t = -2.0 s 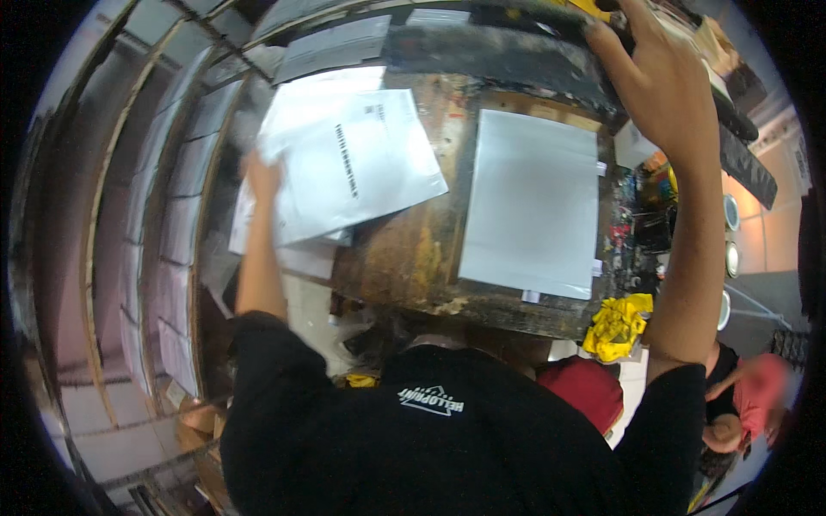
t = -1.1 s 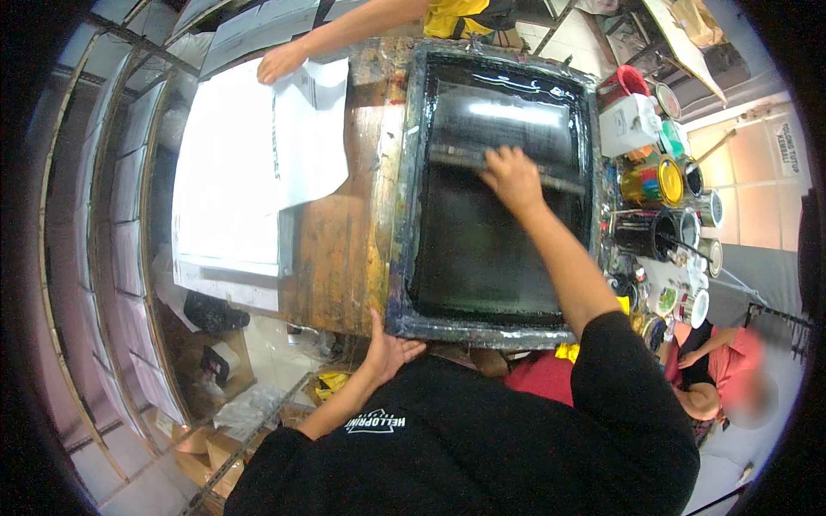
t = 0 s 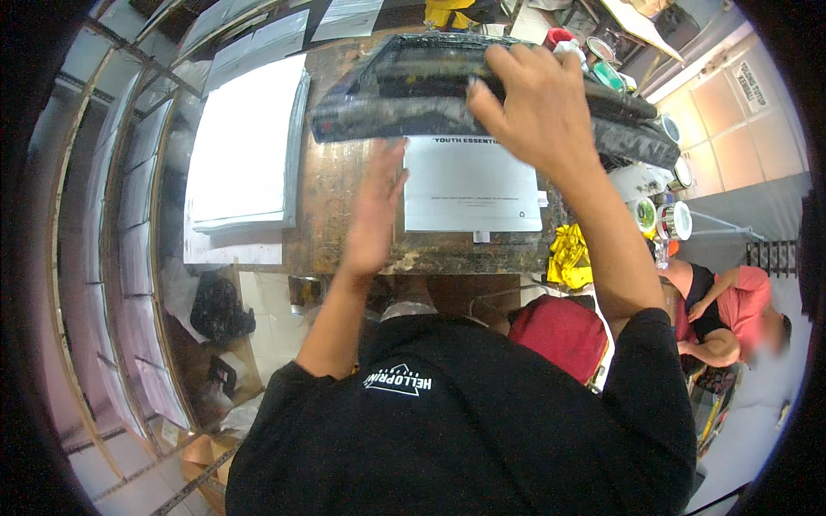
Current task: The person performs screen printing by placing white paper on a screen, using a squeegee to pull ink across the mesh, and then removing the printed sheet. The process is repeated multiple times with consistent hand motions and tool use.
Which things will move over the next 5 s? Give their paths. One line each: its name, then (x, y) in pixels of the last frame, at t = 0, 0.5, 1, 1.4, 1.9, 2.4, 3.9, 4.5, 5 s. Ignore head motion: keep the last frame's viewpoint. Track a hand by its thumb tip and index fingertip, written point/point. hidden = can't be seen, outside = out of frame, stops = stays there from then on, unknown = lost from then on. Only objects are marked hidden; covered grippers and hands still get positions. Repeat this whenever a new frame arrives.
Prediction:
screen printing frame: (490, 93) outside (455, 12) (484, 26) outside outside (466, 143) (471, 141) (466, 69)
squeegee: (519, 85) (535, 60) (551, 36) (565, 16) outside hidden (464, 71) (485, 205) (518, 43)
white sheet: (471, 170) (460, 140) (460, 138) (471, 141) (364, 112) (306, 50) hidden hidden hidden
left hand: (401, 218)/(409, 170) (470, 242)/(438, 209) (468, 248)/(434, 210) (486, 182)/(459, 156) (268, 185)/(266, 158) (381, 181)/(377, 160) (369, 262)/(405, 275) (360, 255)/(409, 269) (455, 256)/(427, 210)
right hand: (476, 90)/(496, 68) outside outside outside outside outside (442, 76)/(452, 71) (452, 214)/(467, 193) (470, 38)/(487, 20)

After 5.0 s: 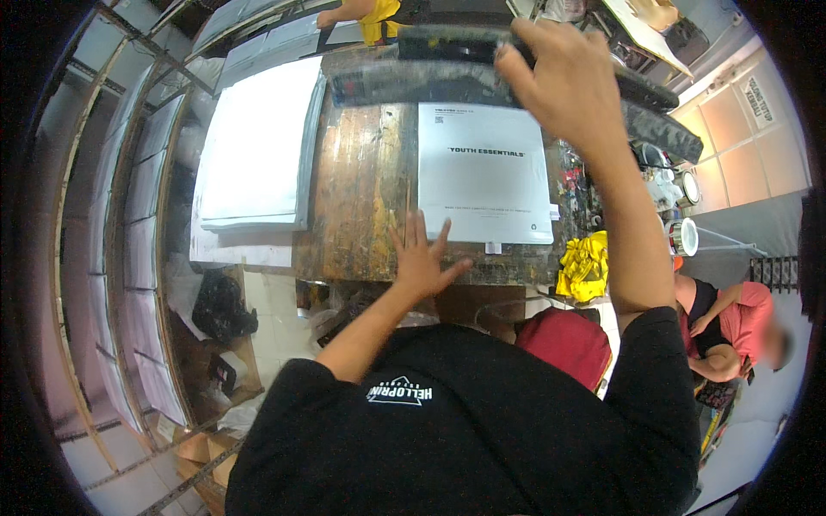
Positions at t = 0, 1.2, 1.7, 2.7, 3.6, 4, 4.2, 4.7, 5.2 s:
screen printing frame: (497, 80) (484, 10) (487, 149) (482, 157) (478, 49) outside outside (497, 88) (482, 154)
squeegee: (549, 58) outside (492, 251) (486, 133) (576, 37) (562, 53) (556, 61) (543, 78) (491, 245)
white sheet: (484, 168) (301, 134) (278, 107) hidden hidden hidden hidden hidden hidden
white sheet: hidden (479, 146) (479, 146) (479, 146) (479, 146) (488, 117) (436, 148) (284, 140) (284, 140)
left hand: (468, 264)/(443, 217) (297, 119)/(286, 111) (373, 242)/(406, 256) (384, 269)/(414, 275) (473, 275)/(445, 232) (460, 204)/(449, 176) (333, 194)/(328, 175) (312, 173)/(336, 141) (374, 249)/(401, 269)
right hand: (503, 50)/(519, 33) outside (466, 262)/(476, 248) (463, 138)/(474, 127) (519, 8)/(543, 20) outside outside (497, 86)/(514, 35) (471, 260)/(470, 235)

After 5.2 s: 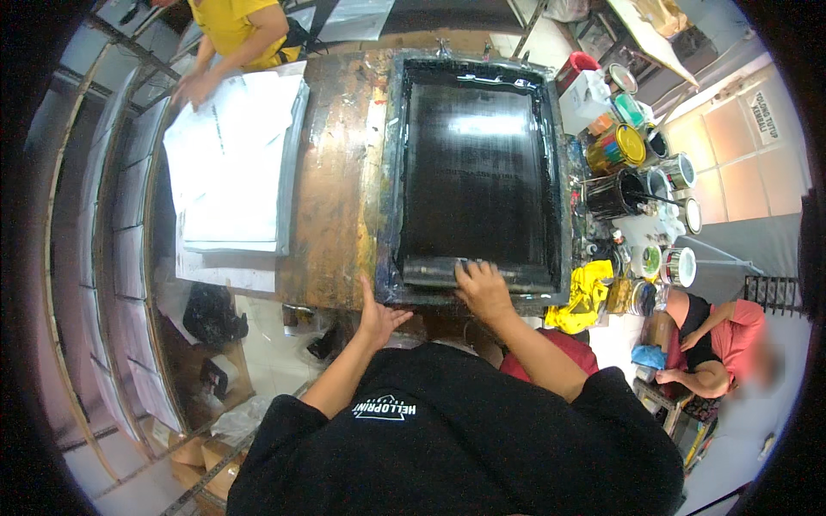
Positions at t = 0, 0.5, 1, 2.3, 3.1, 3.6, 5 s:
screen printing frame: (475, 174) (472, 169) (479, 177) outside (484, 161) (476, 174) (495, 148)
squeegee: (480, 273) (483, 88) (490, 231) hidden (520, 206) (477, 250) (557, 134)
white sheet: hidden hidden hidden (491, 159) (248, 226) stops
left hand: (358, 276)/(387, 291) (359, 293)/(397, 307) (355, 294)/(393, 302) (437, 244)/(436, 225) (312, 281)/(366, 235) (363, 280)/(389, 293) (439, 280)/(419, 228)
right hand: (458, 288)/(458, 263) (457, 93)/(466, 86) (459, 236)/(472, 215) outside (480, 220)/(502, 183) (459, 265)/(458, 237) (502, 138)/(527, 107)

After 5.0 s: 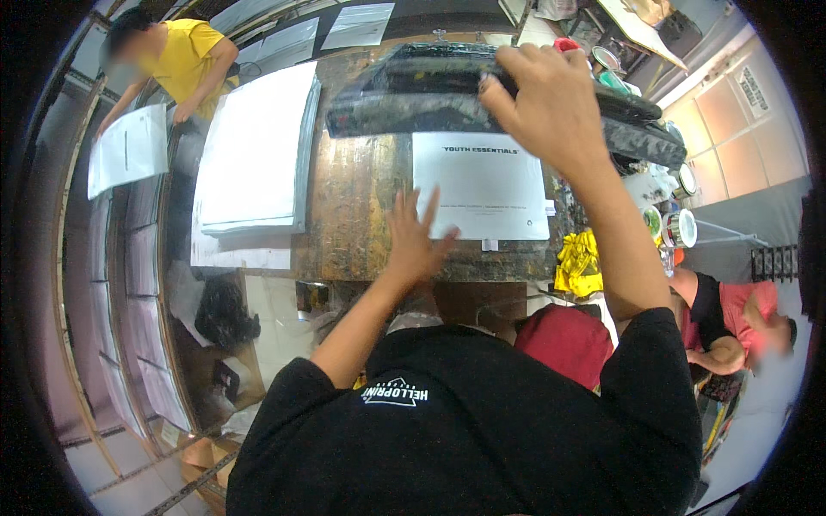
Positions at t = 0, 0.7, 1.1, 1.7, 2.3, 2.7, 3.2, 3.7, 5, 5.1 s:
screen printing frame: (484, 93) outside (448, 1) (477, 153) (471, 155) (464, 162) (461, 116) (458, 19) (488, 146) (481, 150)
squeegee: (532, 77) (536, 10) outside (492, 252) (478, 77) (497, 119) (503, 109) hidden (507, 234) (493, 248)
white sheet: (479, 174) (467, 140) (291, 184) (223, 162) (223, 162) (223, 162) (223, 162) hidden hidden hidden
white sheet: hidden (448, 221) (448, 221) (448, 221) (448, 221) (448, 221) (448, 221) (478, 160) (271, 175) (271, 175)
left hand: (448, 239)/(427, 194) (399, 197)/(385, 174) (213, 197)/(197, 185) (374, 246)/(411, 259) (388, 277)/(423, 300) (399, 278)/(421, 289) (334, 216)/(404, 176) (476, 273)/(438, 231) (361, 243)/(404, 247) (371, 244)/(410, 258)
right hand: (488, 83)/(506, 61) outside outside (467, 262)/(475, 246) (460, 83)/(467, 75) (473, 119)/(478, 107) (491, 135)/(510, 110) outside (474, 238)/(484, 222) (468, 258)/(477, 245)

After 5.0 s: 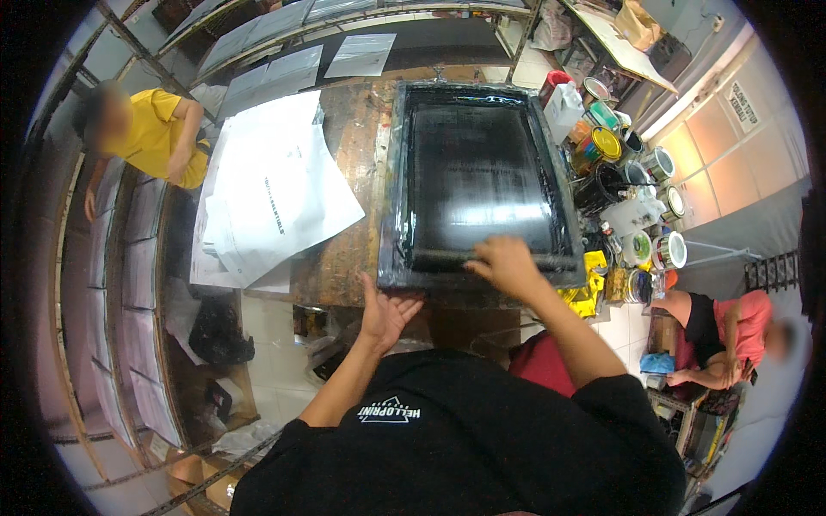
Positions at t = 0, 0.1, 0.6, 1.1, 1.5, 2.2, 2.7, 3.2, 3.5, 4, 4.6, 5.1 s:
screen printing frame: (478, 178) (472, 182) (469, 183) (469, 182) (467, 166) (455, 42) (449, 15) (469, 121) (472, 178) (465, 184) (465, 178) (480, 132)
squeegee: (497, 262) (484, 276) (471, 148) (472, 136) (492, 245) (520, 16) (516, 69) (510, 114) (484, 269) (470, 150) (471, 174) (515, 132)
white sheet: hidden hidden hidden hidden hidden (468, 185) (382, 192) (260, 200) stops
left hand: (358, 272)/(399, 276) (367, 273)/(405, 287) (374, 292)/(412, 308) (368, 313)/(404, 322) (324, 275)/(394, 266) (472, 290)/(442, 253) (294, 243)/(282, 221) (321, 213)/(346, 185) (366, 273)/(400, 287) (374, 292)/(402, 311) (372, 306)/(406, 321) (391, 248)/(404, 202)
right hand: (466, 267)/(475, 251) (461, 286)/(469, 273) (454, 158)/(455, 143) (453, 139)/(461, 130) (462, 246)/(477, 225) (472, 10)/(499, 20) outside/(491, 4) (461, 136)/(479, 96) (458, 282)/(468, 268) (449, 158)/(453, 144) (452, 175)/(459, 161) (475, 144)/(492, 124)

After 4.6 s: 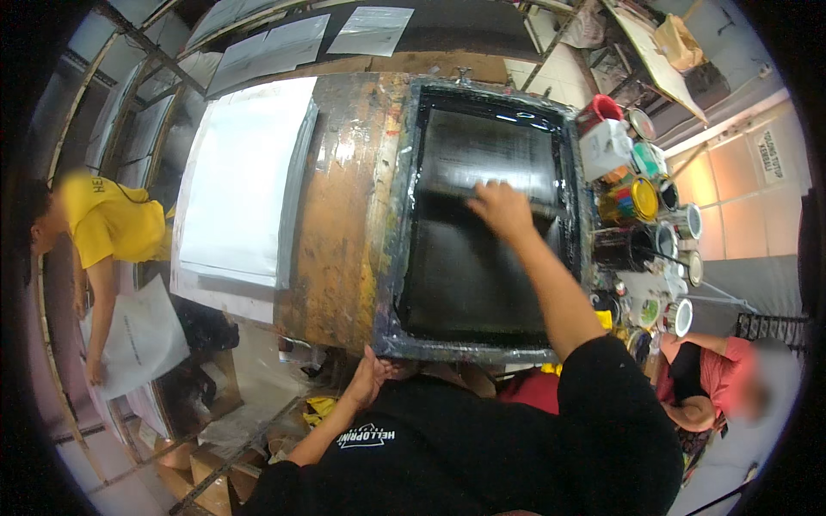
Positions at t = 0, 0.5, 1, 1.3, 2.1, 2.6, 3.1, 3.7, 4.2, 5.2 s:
screen printing frame: (484, 213) (538, 243) (537, 96) (552, 93) (550, 195) (504, 231) (482, 219) (484, 217) (511, 247) (572, 114)
squeegee: (490, 206) (584, 254) (680, 108) (662, 131) (622, 177) (509, 313) (486, 247) (500, 150) (522, 322) hidden
white sheet: (489, 247) (489, 247) (489, 247) (483, 227) (292, 226) (255, 308) (255, 308) (255, 308) (255, 308) hidden
white sheet: hidden hidden hidden hidden (486, 318) hidden hidden hidden hidden (482, 226)
left hand: (362, 345)/(396, 355) (392, 348)/(413, 275) (465, 350)/(432, 300) (464, 353)/(433, 301) (204, 256)/(191, 237) (341, 328)/(388, 316) (366, 320)/(398, 331) (370, 347)/(404, 363) (308, 348)/(387, 322) (398, 287)/(389, 257)
right hand: (469, 205)/(480, 189) (527, 261)/(557, 232) (623, 66)/(646, 86) (646, 45)/(658, 77) (560, 164)/(589, 130) (474, 316)/(489, 293) (465, 261)/(469, 234) (474, 155)/(485, 143) (485, 320)/(512, 300) (628, 51)/(637, 46)

